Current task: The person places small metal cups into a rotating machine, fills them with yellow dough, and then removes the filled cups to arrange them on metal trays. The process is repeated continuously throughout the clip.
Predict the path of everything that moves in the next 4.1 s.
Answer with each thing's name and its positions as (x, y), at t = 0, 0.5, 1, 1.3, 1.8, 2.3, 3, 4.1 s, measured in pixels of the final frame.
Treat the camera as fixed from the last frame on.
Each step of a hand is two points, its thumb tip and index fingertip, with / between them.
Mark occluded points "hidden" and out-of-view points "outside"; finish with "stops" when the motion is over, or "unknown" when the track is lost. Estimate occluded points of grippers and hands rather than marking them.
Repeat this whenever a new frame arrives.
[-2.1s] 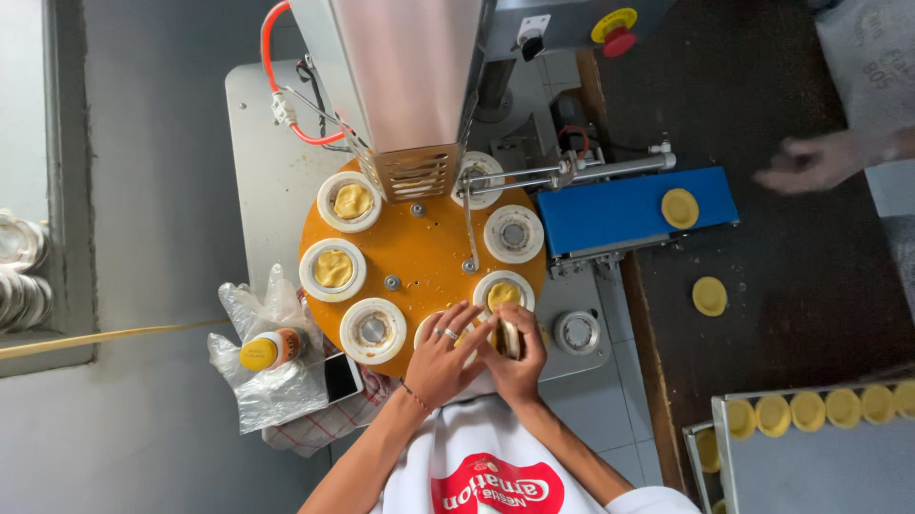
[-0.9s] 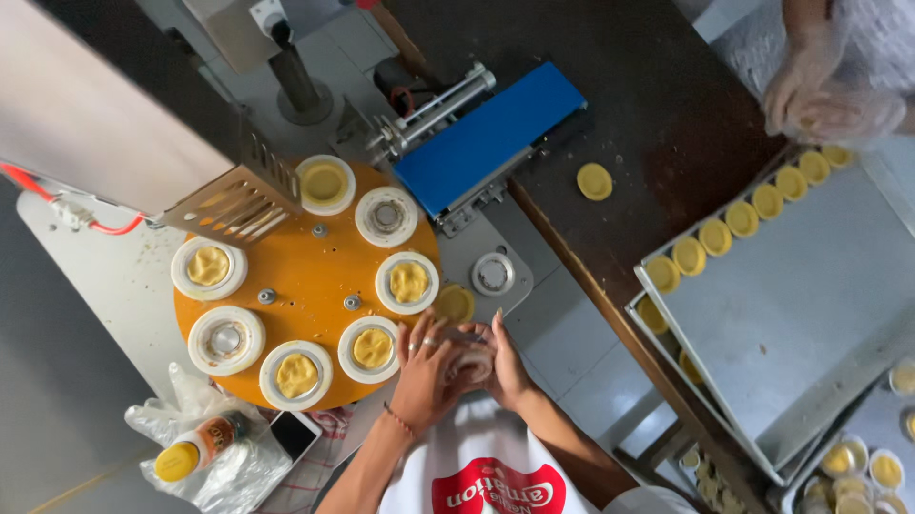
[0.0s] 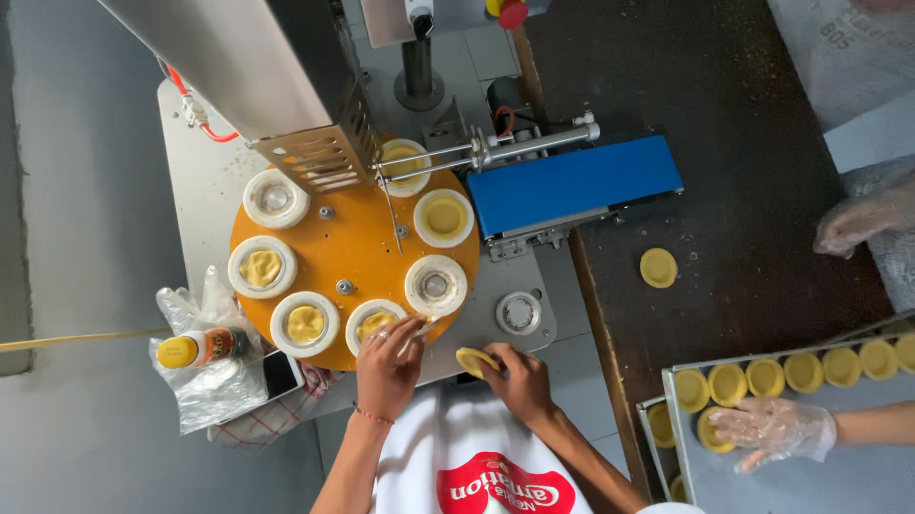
yellow tart shell: (476, 363) (485, 363) (446, 362) (448, 365) (442, 363) (435, 374) (430, 363) (360, 354)
small metal cup with dough: (410, 333) (433, 285) stops
left hand: (418, 338)/(425, 321) (461, 329)/(454, 297) (442, 352)/(445, 340) (446, 361)/(443, 331) (444, 358)/(432, 316) (431, 358)/(438, 334) (416, 356)/(429, 336) (341, 347)/(341, 335)
right hand: (478, 361)/(489, 354) (499, 352)/(500, 344) (459, 353)/(463, 335) (464, 354)/(466, 340) (460, 354)/(460, 332) (443, 357)/(446, 333) (433, 355)/(440, 322) (420, 357)/(420, 335)

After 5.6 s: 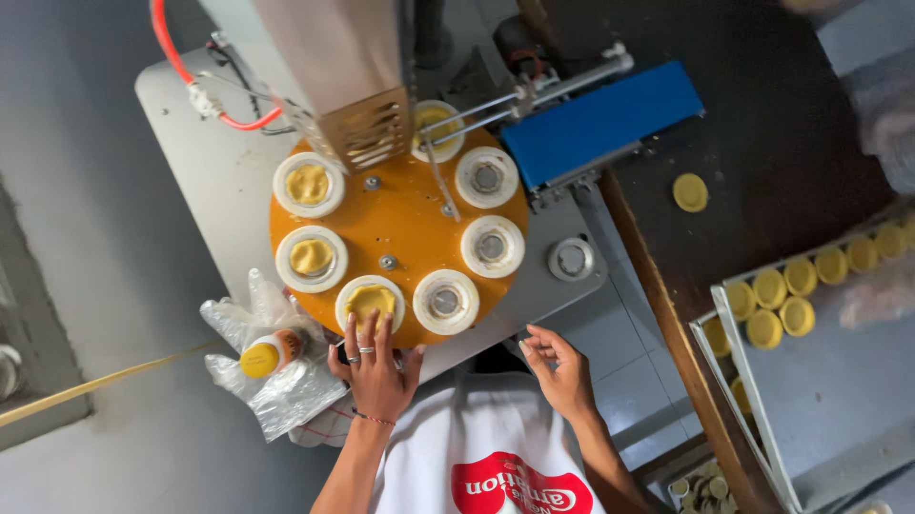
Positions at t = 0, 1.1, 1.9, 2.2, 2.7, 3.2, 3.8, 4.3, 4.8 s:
stack of metal cups with dough: hidden outside outside outside outside outside outside (699, 513) (510, 450)
stack of metal cups with dough: hidden outside outside outside outside outside outside (751, 509) (580, 404)
left hand: (421, 346)/(387, 314) outside outside outside outside outside (823, 507)/(836, 499) (669, 490)/(677, 472) (520, 432)/(500, 420)
right hand: (526, 349)/(528, 331) outside outside outside outside outside outside (784, 506)/(720, 464) (575, 424)/(549, 375)

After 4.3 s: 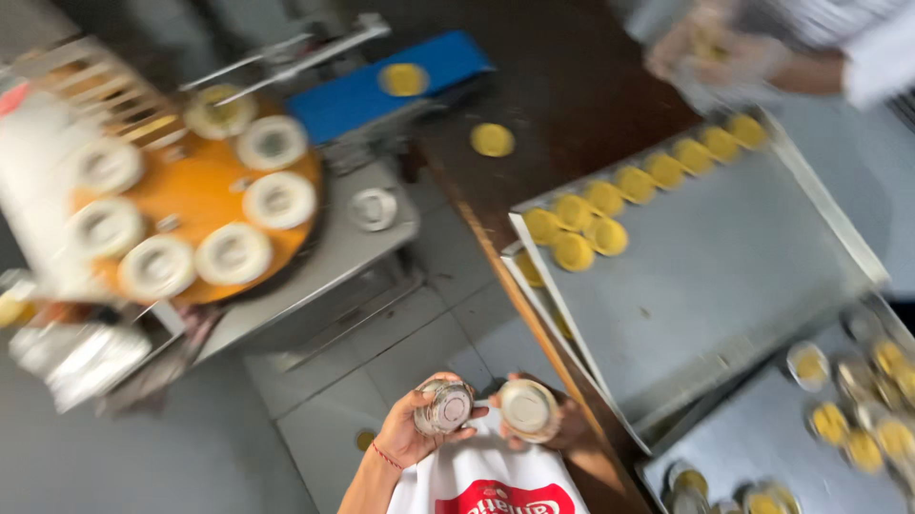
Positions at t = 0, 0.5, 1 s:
stack of metal cups with dough: (445, 407) (263, 371) (114, 252)
stack of metal cups with dough: (528, 410) (353, 328) (285, 251)
left hand: (436, 398)/(456, 385) (298, 364)/(277, 355) (159, 255)/(106, 242)
right hand: (566, 405)/(513, 378) (352, 349)/(343, 314) (291, 277)/(273, 251)

